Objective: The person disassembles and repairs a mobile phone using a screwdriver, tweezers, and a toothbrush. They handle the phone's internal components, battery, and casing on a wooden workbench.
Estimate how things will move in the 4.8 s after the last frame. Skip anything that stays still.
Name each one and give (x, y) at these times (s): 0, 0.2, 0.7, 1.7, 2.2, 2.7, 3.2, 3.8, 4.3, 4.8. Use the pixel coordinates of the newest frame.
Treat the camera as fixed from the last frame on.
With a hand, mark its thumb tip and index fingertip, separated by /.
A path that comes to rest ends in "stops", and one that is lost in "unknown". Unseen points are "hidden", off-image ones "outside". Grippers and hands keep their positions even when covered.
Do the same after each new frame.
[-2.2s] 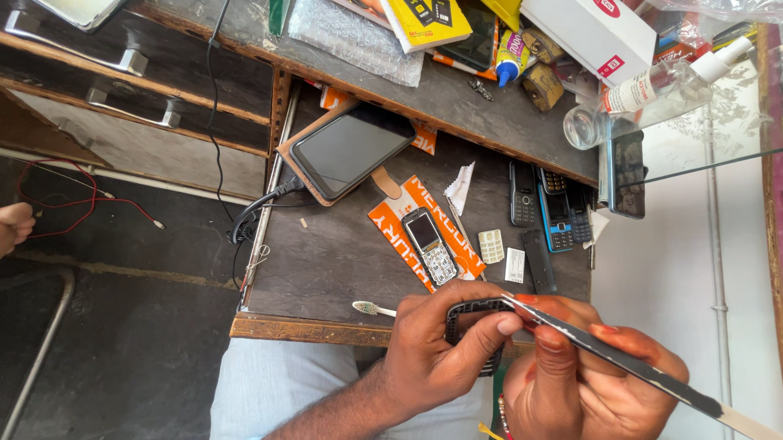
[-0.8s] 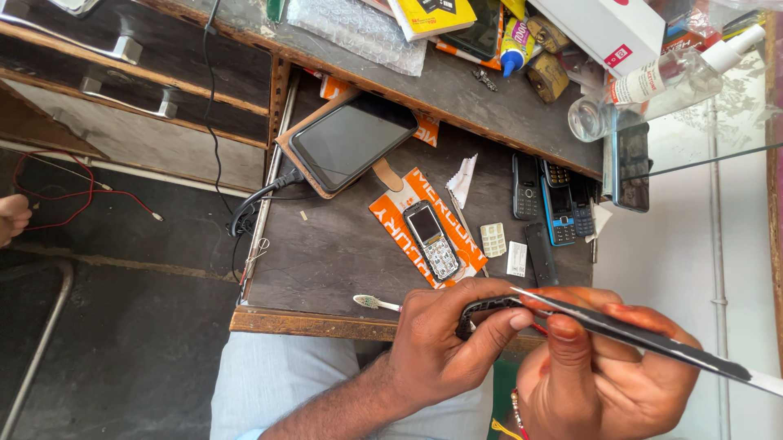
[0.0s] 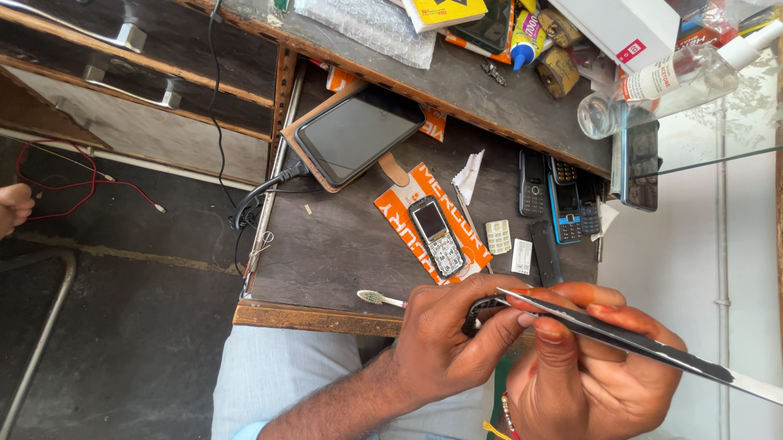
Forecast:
black phone front housing: (485, 313) (483, 312) (484, 310) (495, 302) (459, 297) (420, 270) (377, 294) (419, 328) (421, 325) (391, 309)
black and silver tweezers: (642, 345) (640, 346) (636, 342) (636, 337) (594, 339) (574, 340) (570, 278) (580, 277) stops
left hand: (528, 317)/(524, 289) (525, 313)/(525, 288) (525, 312)/(525, 289) (522, 306)/(520, 280) (497, 284)/(491, 266) (458, 226)/(463, 229) (373, 236)/(407, 243) (426, 283)/(433, 265) (289, 305)/(274, 328) (283, 298)/(256, 334)
right hand: (553, 307)/(600, 313) (544, 308)/(599, 315) (545, 310)/(592, 312) (542, 320)/(582, 315) outside/(639, 409) (563, 357)/(558, 342) (569, 295)/(576, 300) (440, 338)/(441, 301) (453, 321)/(437, 318) (438, 286)/(392, 287)

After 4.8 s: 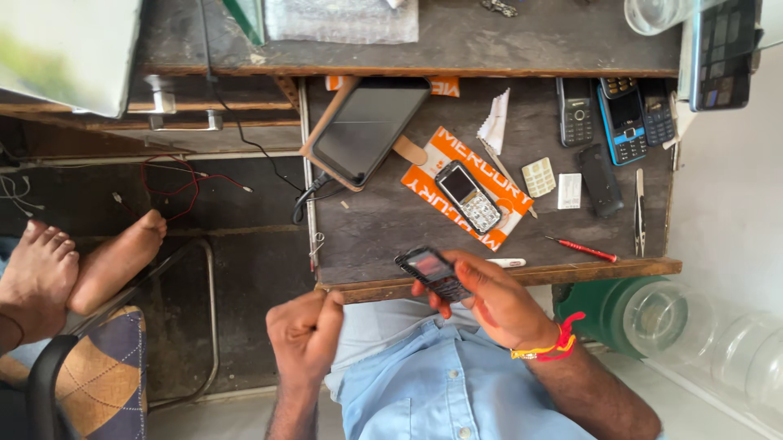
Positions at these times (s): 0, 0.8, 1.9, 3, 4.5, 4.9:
black phone front housing: (434, 274) (535, 222) (533, 114) (511, 117) (511, 117) (519, 113)
phone body with exposed key contacts: (469, 198) (469, 198) (469, 198) (469, 157) (488, 272) (470, 242)
left hand: (334, 293)/(320, 325) (420, 293)/(402, 315) (290, 333)/(283, 337) outside (438, 238)/(469, 221) (411, 210)/(458, 189)
right hand: (464, 264)/(425, 264) (517, 237)/(540, 206) (529, 115)/(531, 107) (458, 172)/(476, 139) (550, 197)/(553, 187) (495, 132)/(533, 98)

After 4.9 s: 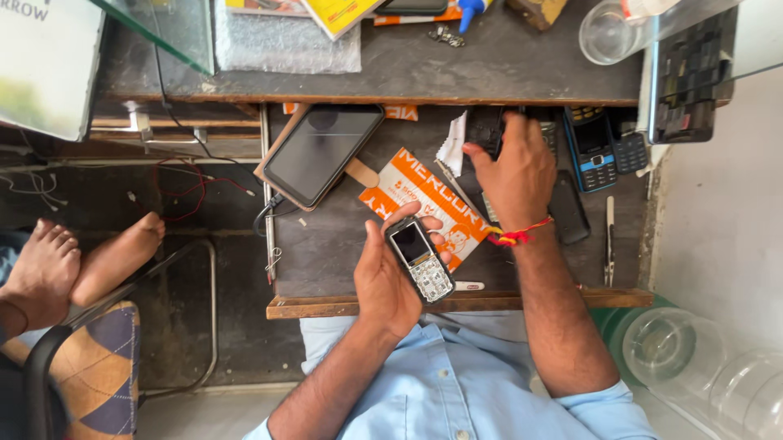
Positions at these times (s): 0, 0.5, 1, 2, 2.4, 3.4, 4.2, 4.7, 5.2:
black phone front housing: (487, 132) (503, 217) (416, 255) (407, 259) (428, 245) (473, 243) (410, 256) (408, 251) (398, 253)
phone body with exposed key contacts: (420, 259) (417, 256) (420, 254) (409, 258) (427, 244) (423, 216) stops
rubber keypad with white back: (499, 199) (499, 199) (499, 199) (499, 199) (499, 199) (499, 199) (503, 193) (505, 189) (444, 258)
left hand: (363, 223)/(414, 206) (362, 221)/(405, 197) (364, 225)/(404, 205) (354, 232)/(387, 213) (378, 213)/(411, 198) (425, 217)/(405, 173) (389, 248)/(401, 226) (390, 241)/(405, 221) (380, 243)/(398, 222)
right hand: (465, 149)/(504, 117) (510, 231)/(519, 216) (419, 279)/(417, 262) (425, 305)/(428, 266) (425, 282)/(451, 232) (510, 258)/(475, 249) (506, 189)/(511, 175) (500, 196)/(501, 187) (464, 273)/(465, 252)

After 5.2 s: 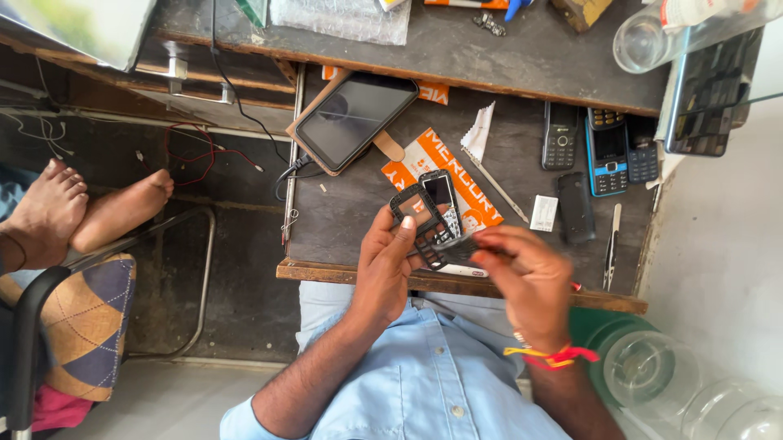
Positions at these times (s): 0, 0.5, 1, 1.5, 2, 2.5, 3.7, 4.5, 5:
black phone front housing: (423, 226) (411, 225) (411, 220) (427, 226) (439, 234) (433, 224) (443, 226) stops
rubber keypad with white back: (462, 240) (446, 228) (429, 237) (441, 243) (450, 253) (444, 244) (448, 250) (449, 256) (452, 255)
left hand: (407, 215)/(424, 199) (395, 218)/(409, 199) (406, 223)/(411, 201) (439, 240)/(432, 205) (446, 254)/(439, 212) (439, 259)/(425, 195) (437, 262)/(425, 197) (426, 246)/(431, 221) (440, 244)/(437, 216)
right hand: (483, 254)/(485, 234) (452, 258)/(447, 250) (430, 270)/(422, 263) (455, 253)/(454, 237) (460, 241)/(461, 234) (457, 250)/(457, 225) (459, 271)/(463, 239) stops

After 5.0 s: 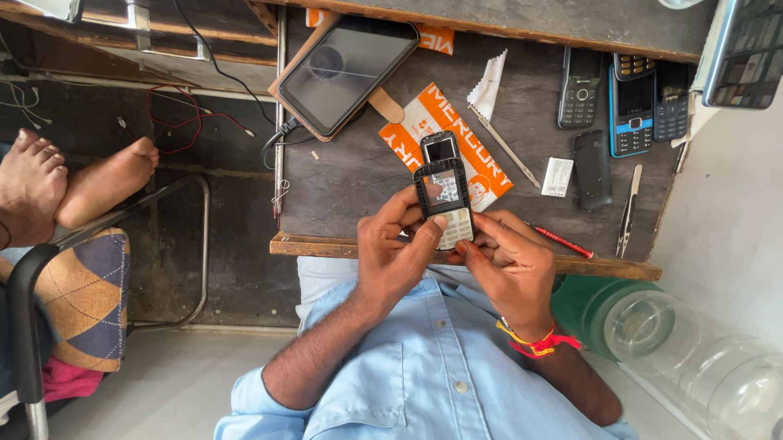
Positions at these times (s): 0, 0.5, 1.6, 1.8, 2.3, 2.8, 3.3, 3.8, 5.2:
black phone front housing: (444, 204) (446, 196) (435, 209) (437, 214) (434, 206) (448, 198) (451, 196) (453, 202) (466, 176)
rubber keypad with white back: (453, 227) (459, 218) (456, 220) (462, 219) (455, 218) (461, 218) (462, 217) (460, 228) (467, 200)
left hand: (440, 217)/(436, 186) (445, 213)/(437, 180) (444, 229)/(425, 172) (443, 248)/(437, 189) (436, 225)/(431, 196) (437, 226)/(415, 186) (438, 225)/(420, 188) (438, 228)/(423, 194) (431, 206)/(423, 174)
right hand: (464, 244)/(463, 212) (461, 242)/(470, 203) (466, 235)/(465, 224) (469, 236)/(459, 225) (470, 227)/(470, 201) (477, 233)/(483, 209) (476, 232)/(483, 210) (485, 228)/(478, 210) (483, 203)/(489, 178)

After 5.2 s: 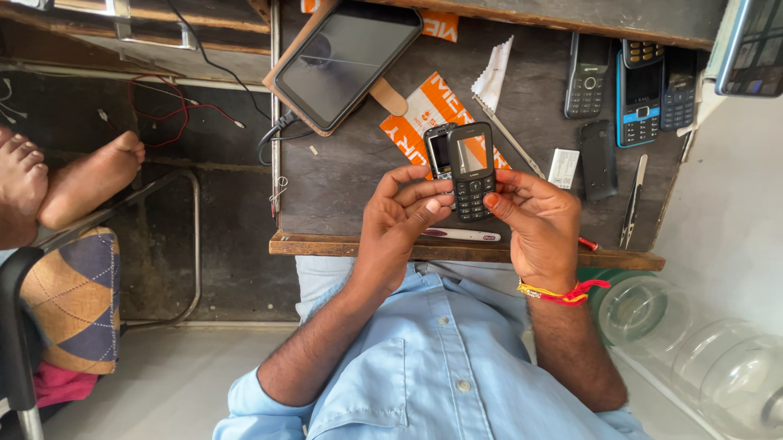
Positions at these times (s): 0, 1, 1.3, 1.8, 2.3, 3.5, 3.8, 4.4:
black phone front housing: (472, 171) (452, 194) (447, 227) (448, 236) (448, 233) (408, 206) (391, 195) (427, 203)
phone body with exposed key contacts: (442, 156) (442, 156) (442, 156) (442, 156) (442, 156) (442, 156) (469, 168) (504, 189)
rubber keypad with white back: (473, 197) (471, 204) (470, 236) (473, 250) (475, 247) (434, 220) (414, 214) (446, 223)
left hand: (436, 203)/(428, 169) (469, 241)/(452, 165) (453, 276)/(457, 184) (448, 277)/(462, 196) (446, 275)/(463, 195) (409, 240)/(395, 156) (385, 223)/(341, 142) (418, 226)/(387, 150)
right hand: (490, 199)/(496, 173) (476, 232)/(478, 219) (455, 268)/(469, 250) (457, 295)/(465, 271) (456, 286)/(459, 263) (482, 207)/(515, 171) (447, 187)/(486, 144) (530, 182)/(512, 164)

